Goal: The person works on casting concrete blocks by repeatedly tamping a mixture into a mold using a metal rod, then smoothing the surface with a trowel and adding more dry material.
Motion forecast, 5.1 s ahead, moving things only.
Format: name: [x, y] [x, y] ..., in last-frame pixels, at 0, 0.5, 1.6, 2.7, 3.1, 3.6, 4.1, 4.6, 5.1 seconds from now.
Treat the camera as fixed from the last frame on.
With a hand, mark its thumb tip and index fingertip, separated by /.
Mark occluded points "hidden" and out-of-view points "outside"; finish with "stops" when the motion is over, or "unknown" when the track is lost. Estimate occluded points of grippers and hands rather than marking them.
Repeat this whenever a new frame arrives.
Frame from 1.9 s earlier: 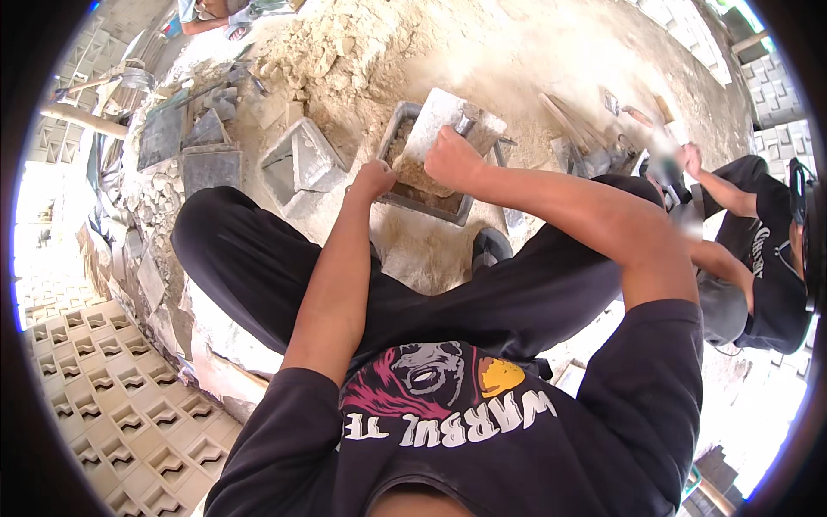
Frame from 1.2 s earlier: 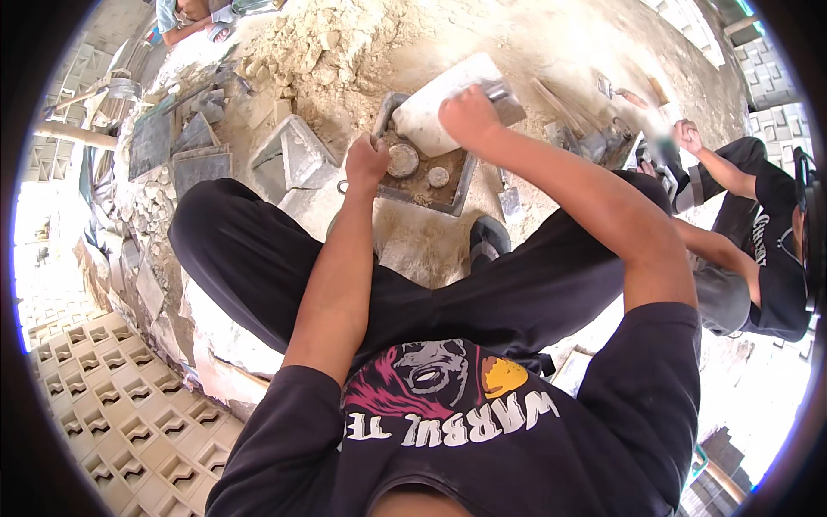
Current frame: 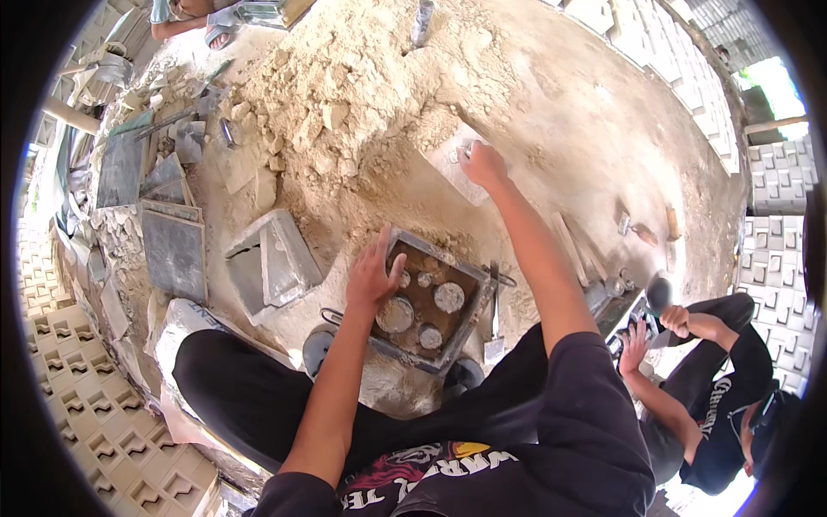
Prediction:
flat rectangular metal trowel: [465, 164] [511, 230] [535, 294] [535, 272] [553, 282] [542, 266] [530, 269] [525, 274] [535, 278]
left hand: [404, 257]/[388, 226] [398, 244]/[387, 216] [424, 285]/[397, 249] [469, 335]/[487, 306] [435, 260]/[419, 224] [469, 338]/[488, 312] [416, 295]/[408, 260] [427, 317]/[431, 284] [409, 297]/[385, 270]
right hand: [461, 150]/[475, 153] [507, 234]/[522, 223] [525, 298]/[521, 290] [553, 267]/[548, 253] [569, 276]/[562, 263] [564, 260]/[556, 248] [553, 262]/[546, 250] [549, 266]/[542, 253] [554, 268]/[550, 256]

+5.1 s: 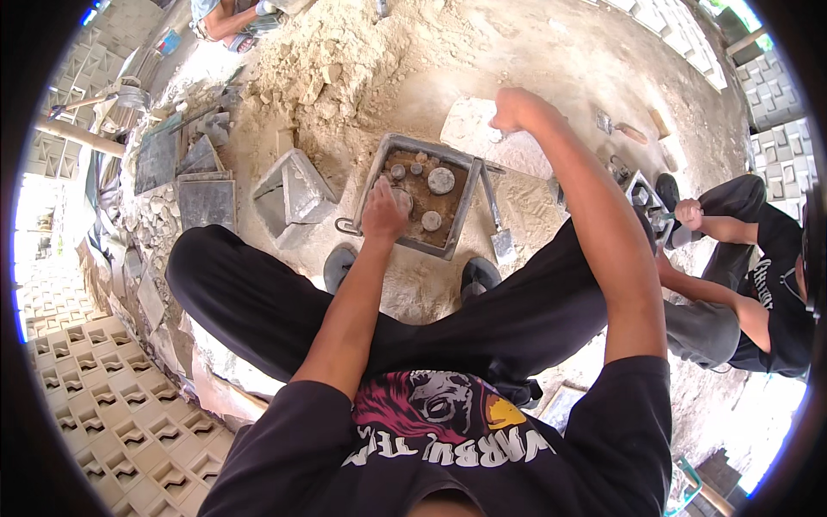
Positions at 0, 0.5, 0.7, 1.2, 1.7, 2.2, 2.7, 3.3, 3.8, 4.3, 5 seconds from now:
flat rectangular metal trowel: [499, 137] [489, 138] [494, 134] [504, 138] [494, 133] [494, 133] [480, 135] [497, 142] [495, 137] [479, 131] [491, 140]
left hand: [405, 195]/[382, 177] [397, 161]/[393, 171] [419, 157]/[408, 167] [444, 160]/[435, 169] [452, 170]/[452, 166] [450, 196]/[446, 165] [398, 184]/[390, 182] [396, 180]/[388, 176] [390, 166]/[388, 166] [405, 183]/[397, 182] [457, 225]/[448, 216]
right hand: [508, 120]/[506, 119] [493, 126]/[500, 122] [503, 122]/[502, 120] [493, 129]/[510, 122] [506, 122]/[501, 120] [505, 120]/[501, 117] [488, 120]/[485, 119] [504, 130]/[502, 126] [504, 127]/[503, 123] [480, 119]/[488, 115] [499, 128]/[497, 124]

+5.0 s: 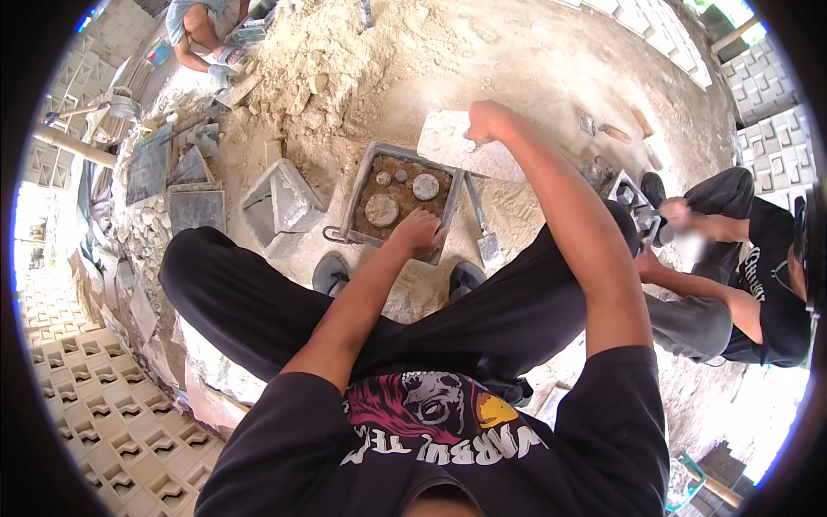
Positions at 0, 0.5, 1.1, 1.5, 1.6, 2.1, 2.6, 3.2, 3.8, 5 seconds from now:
flat rectangular metal trowel: [474, 146] [478, 142] [447, 126] [443, 122] [447, 119] [436, 120] stops
metal tamping rod with flat end: [481, 221] [481, 221] [481, 221] [481, 221] [481, 221] [481, 221] [481, 221] [481, 221] [495, 211] [447, 195]
left hand: [444, 231]/[435, 223] [411, 168]/[411, 162] [374, 182]/[357, 158] [358, 177]/[342, 165] [363, 176]/[353, 174] [369, 184]/[361, 195] [369, 186]/[363, 199] [367, 175]/[361, 184] [364, 94]/[363, 82] [369, 230]/[366, 191]
right hand: [482, 133]/[479, 130] [475, 132]/[489, 129] [447, 119]/[460, 115] [444, 117]/[456, 112] [451, 117]/[462, 113] [445, 124]/[450, 117] [447, 147]/[465, 147] [471, 159]/[479, 166] [488, 143]/[494, 152] [447, 155]/[442, 173]

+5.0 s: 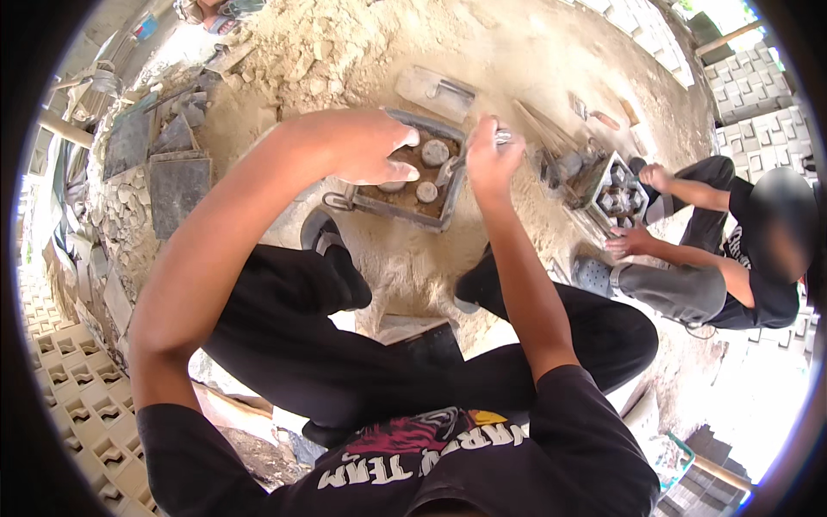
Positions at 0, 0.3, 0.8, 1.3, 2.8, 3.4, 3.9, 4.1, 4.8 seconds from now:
metal tamping rod with flat end: [470, 155] [469, 164] [468, 171] [451, 188] [474, 125] [481, 129] [482, 143] [467, 143] [455, 155]
left hand: [409, 174]/[399, 139] [449, 159]/[439, 124] [433, 140]/[418, 111] [435, 145]/[419, 112] [421, 162]/[405, 133] [416, 161]/[401, 133] [430, 154]/[417, 127] [434, 157]/[419, 132] [415, 147]/[401, 119]
right hand: [475, 115]/[469, 132] [478, 128]/[470, 148] [471, 135]/[467, 154] [445, 156]/[444, 180] [488, 88]/[481, 104] [487, 93]/[479, 113] [489, 113]/[480, 135] [474, 113]/[470, 137] [446, 122]/[444, 138]

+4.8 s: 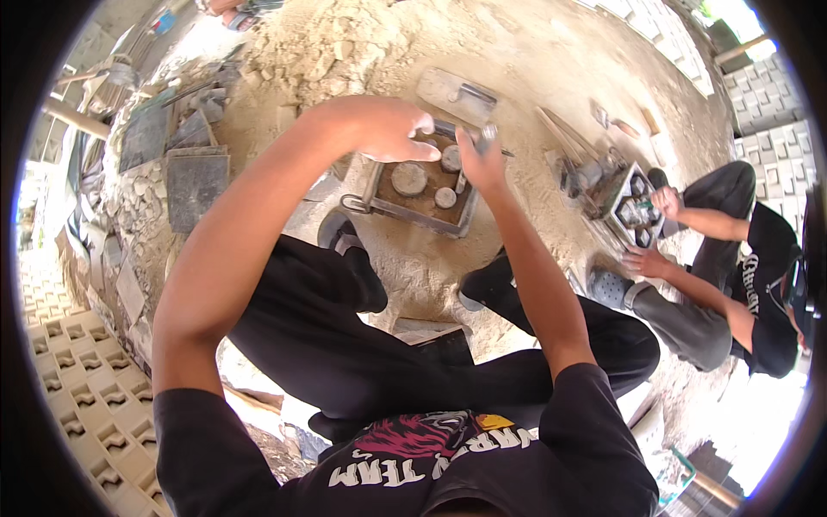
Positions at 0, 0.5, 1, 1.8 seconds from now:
metal tamping rod with flat end: [472, 162] [481, 177] [472, 197] [486, 199]
left hand: [431, 155]/[417, 126] [436, 158]/[418, 126] [465, 153]/[447, 117] [439, 130]/[422, 100]
right hand: [463, 128]/[461, 144] [473, 146]/[471, 167] [459, 163]/[456, 186] [487, 159]/[482, 188]

